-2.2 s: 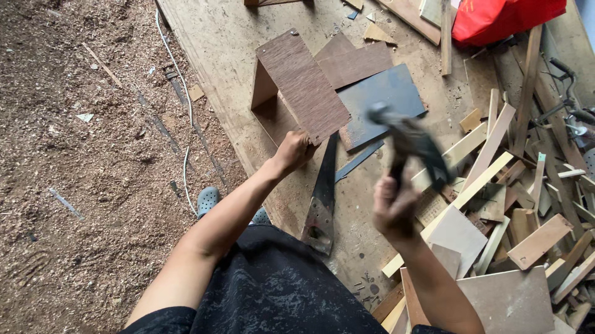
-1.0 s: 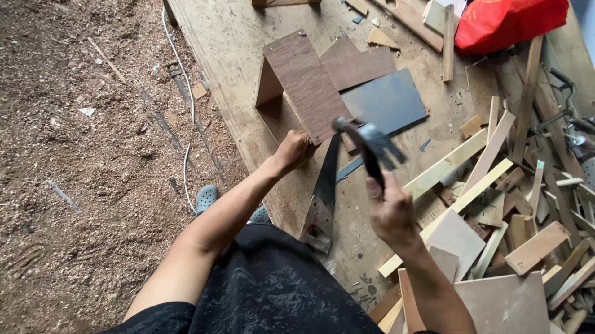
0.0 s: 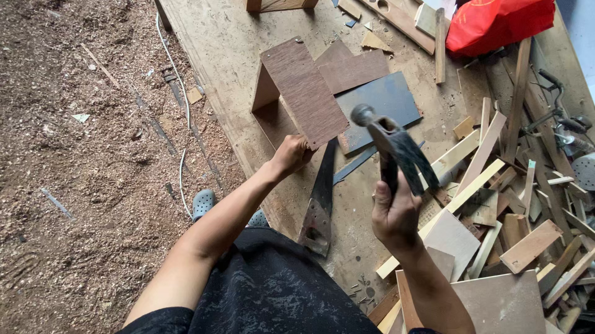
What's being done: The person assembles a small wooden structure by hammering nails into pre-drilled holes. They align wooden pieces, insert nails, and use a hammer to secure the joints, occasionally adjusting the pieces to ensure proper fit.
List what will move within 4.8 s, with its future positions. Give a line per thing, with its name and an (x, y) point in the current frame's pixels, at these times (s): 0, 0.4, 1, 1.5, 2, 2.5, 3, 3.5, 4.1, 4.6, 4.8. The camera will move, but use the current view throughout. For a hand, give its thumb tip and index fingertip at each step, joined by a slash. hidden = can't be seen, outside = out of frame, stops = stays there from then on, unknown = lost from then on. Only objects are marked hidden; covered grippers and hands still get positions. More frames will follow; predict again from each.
claw hammer with black handle: (389, 163) (375, 160) (389, 160) (359, 206) (343, 231) (355, 218) stops
small plywood box frame: (297, 96) (297, 98) (298, 92) (282, 93) (263, 90) (262, 84) (271, 82) (286, 85) (289, 88) (295, 88) (296, 90)
left hand: (314, 145)/(311, 147) (315, 144)/(312, 145) (316, 145)/(308, 143) (294, 114)/(294, 117) (286, 105)/(281, 107) (272, 77)/(280, 83) (277, 73)/(283, 80) (292, 89)/(294, 94) (270, 99)/(286, 93) (277, 96)/(293, 101) (288, 101)/(302, 101)
right hand: (378, 183)/(378, 181) (373, 179)/(374, 185) (384, 178)/(379, 189) (350, 199)/(353, 208) (339, 220)/(342, 236) (306, 130)/(316, 103) (305, 118)/(306, 102) (311, 131)/(313, 120) (306, 135)/(308, 122) (311, 132)/(310, 124) (310, 131)/(311, 125)

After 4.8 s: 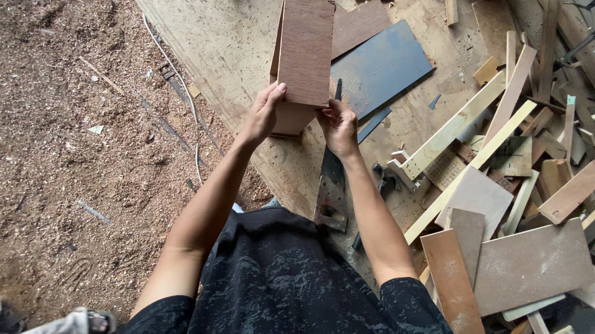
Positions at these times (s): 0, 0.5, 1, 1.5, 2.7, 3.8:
small plywood box frame: (302, 67) (300, 69) (299, 68) (303, 60) (275, 58) (275, 58)
left hand: (281, 86)/(298, 82) (276, 90)/(296, 85) (281, 91)/(295, 97) (283, 52)/(290, 71) (306, 129)/(297, 118) (315, 92)/(252, 66)
right hand: (316, 111)/(315, 104) (320, 115)/(318, 100) (319, 115)/(319, 99) (325, 86)/(325, 72) (350, 173)/(351, 169) (350, 152)/(352, 151)

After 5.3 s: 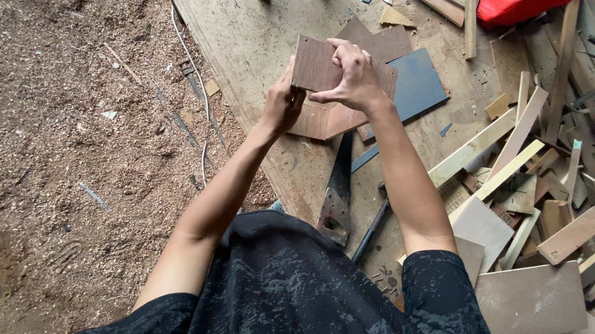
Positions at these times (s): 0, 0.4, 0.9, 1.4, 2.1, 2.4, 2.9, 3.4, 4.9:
claw hammer with black handle: (377, 221) (377, 221) (377, 221) (377, 221) (377, 221) (373, 225) (400, 195) (411, 133) (377, 107)
small plywood box frame: (335, 88) (336, 88) (339, 88) (342, 75) stops
small metal nail: hidden hidden (315, 71) (309, 69) (305, 62) (303, 59) stops
left hand: (301, 85)/(293, 57) (300, 93)/(288, 57) (302, 93)/(291, 62) (291, 85)/(289, 58) (351, 126)/(358, 114) (326, 80)/(328, 74) (295, 59)/(299, 56) (297, 64)/(302, 61) (296, 65)/(299, 65)
right hand: (313, 98)/(336, 67) (331, 56)/(325, 56) (319, 71)/(315, 66) (309, 74)/(311, 64) (361, 148)/(361, 144) (368, 207)/(391, 207) (393, 187)/(399, 185) (395, 131)/(403, 124) (360, 110)/(363, 113)

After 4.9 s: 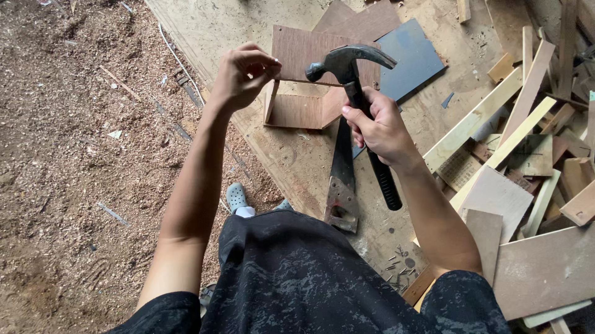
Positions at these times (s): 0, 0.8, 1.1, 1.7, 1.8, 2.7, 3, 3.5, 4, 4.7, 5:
claw hammer with black handle: (358, 104) (340, 90) (314, 80) (312, 75) (312, 75) (299, 78) (285, 69) (278, 77) (275, 79) (260, 77) (249, 71)
small metal nail: (278, 63) (280, 70) (281, 71) (281, 65) (281, 65) (287, 72) stops
right hand: (343, 109)/(347, 111) (332, 89)/(338, 100) (323, 85)/(330, 93) (325, 84)/(334, 93) (325, 85)/(335, 94) (323, 82)/(331, 89) (327, 75)/(335, 84) (321, 84)/(330, 89) (318, 85)/(329, 84) (319, 81)/(331, 85) (319, 71)/(327, 78)

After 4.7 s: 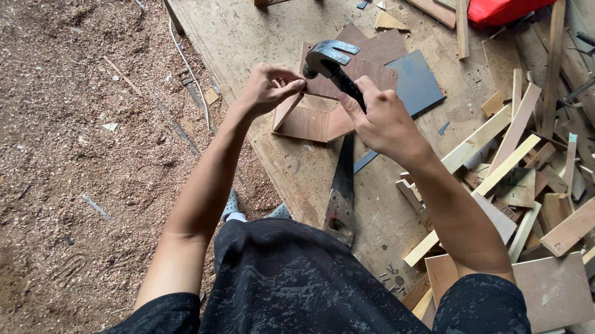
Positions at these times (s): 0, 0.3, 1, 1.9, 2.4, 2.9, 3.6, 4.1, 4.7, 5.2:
claw hammer with black handle: (346, 87) (352, 81) (359, 81) (364, 81) (374, 85) (375, 85) (364, 84) (353, 92) (355, 90) (345, 95)
right hand: (343, 97)/(351, 102) (345, 88)/(349, 95) (354, 90)/(361, 100) (354, 87)/(358, 92) (375, 92)/(360, 85) (375, 102)/(372, 113) (369, 101)/(380, 116) (358, 106)/(370, 122) (358, 105)/(368, 118) (354, 113)/(361, 123)

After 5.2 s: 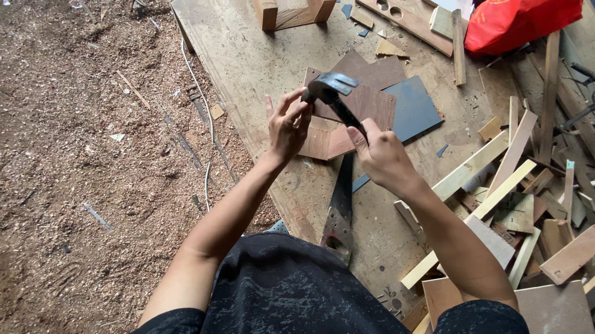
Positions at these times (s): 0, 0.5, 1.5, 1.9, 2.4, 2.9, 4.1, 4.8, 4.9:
claw hammer with black handle: (345, 114) (358, 111) (358, 113) (355, 114) (349, 114) (359, 106) (350, 115) (368, 98) (365, 96)
right hand: (354, 131)/(360, 140) (362, 130)/(370, 142) (359, 128)/(364, 144) (356, 128)/(361, 141) (355, 132)/(361, 142) (361, 123)/(371, 137) (360, 133)/(359, 142) (370, 116)/(381, 129) (364, 114)/(380, 130)

